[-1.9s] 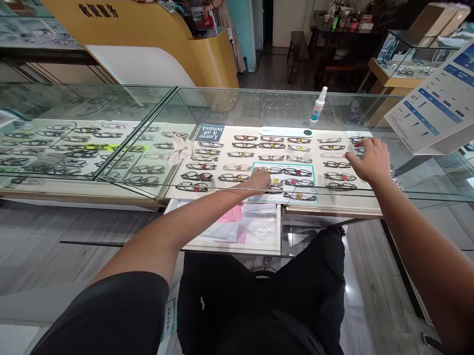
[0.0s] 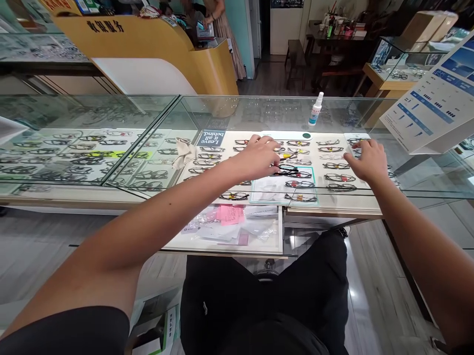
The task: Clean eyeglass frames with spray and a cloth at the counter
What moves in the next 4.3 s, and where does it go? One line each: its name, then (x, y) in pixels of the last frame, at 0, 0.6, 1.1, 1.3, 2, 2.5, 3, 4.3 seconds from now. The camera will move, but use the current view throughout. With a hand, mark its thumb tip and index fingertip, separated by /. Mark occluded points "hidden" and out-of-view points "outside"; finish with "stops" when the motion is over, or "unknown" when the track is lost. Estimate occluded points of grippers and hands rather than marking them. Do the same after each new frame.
dark oval eyeglasses with yellow tag: hidden hidden hidden hidden (268, 165) (264, 201) (274, 238) (277, 142)
left hand: (279, 169)/(275, 168) (276, 204)/(274, 206) (268, 173)/(270, 167) (270, 171)/(266, 168) (277, 163)/(272, 166) (263, 205)/(259, 206) (273, 245)/(265, 246) (280, 147)/(274, 146)
right hand: (344, 153)/(352, 150) (344, 153)/(351, 149) (344, 153)/(350, 148) (344, 153)/(350, 149) (344, 153)/(350, 149) (346, 153)/(351, 149) (356, 149)/(360, 148) (352, 149)/(354, 148)

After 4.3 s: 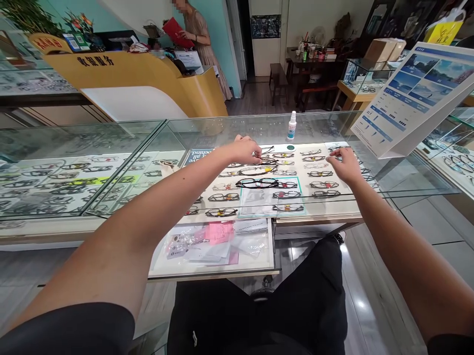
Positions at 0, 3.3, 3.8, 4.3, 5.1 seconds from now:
black eyeglasses with yellow and red tag: hidden hidden hidden (251, 211) (259, 138)

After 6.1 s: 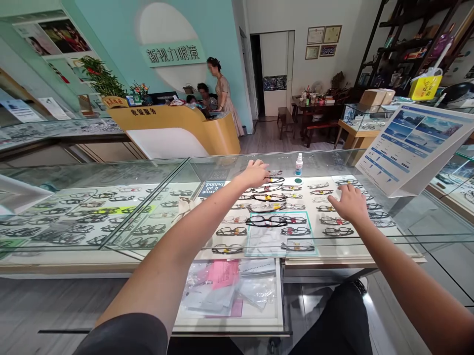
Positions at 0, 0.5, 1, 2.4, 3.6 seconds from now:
black eyeglasses with orange tag: (228, 249) (228, 249) (228, 249) (205, 290) (214, 226)
black round eyeglasses with yellow tag: (232, 232) (232, 232) (232, 232) (208, 277) (218, 213)
left hand: (270, 179)/(269, 179) (204, 213)/(202, 197) (185, 211)/(172, 201) (177, 207)/(176, 204) (168, 212)/(170, 208)
right hand: (331, 194)/(338, 189) (334, 194)/(339, 192) (227, 284)/(231, 289) (212, 283)/(213, 289) (216, 222)/(223, 222)

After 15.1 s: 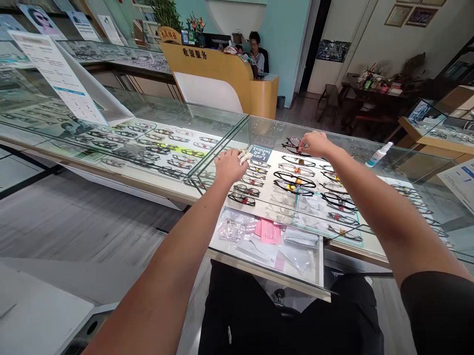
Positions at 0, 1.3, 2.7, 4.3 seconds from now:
left hand: (244, 161)/(240, 155) (245, 161)/(241, 156) (252, 209)/(245, 214) unknown
right hand: (299, 148)/(299, 151) (294, 140)/(297, 144) (349, 233)/(341, 223) (364, 236)/(364, 236)

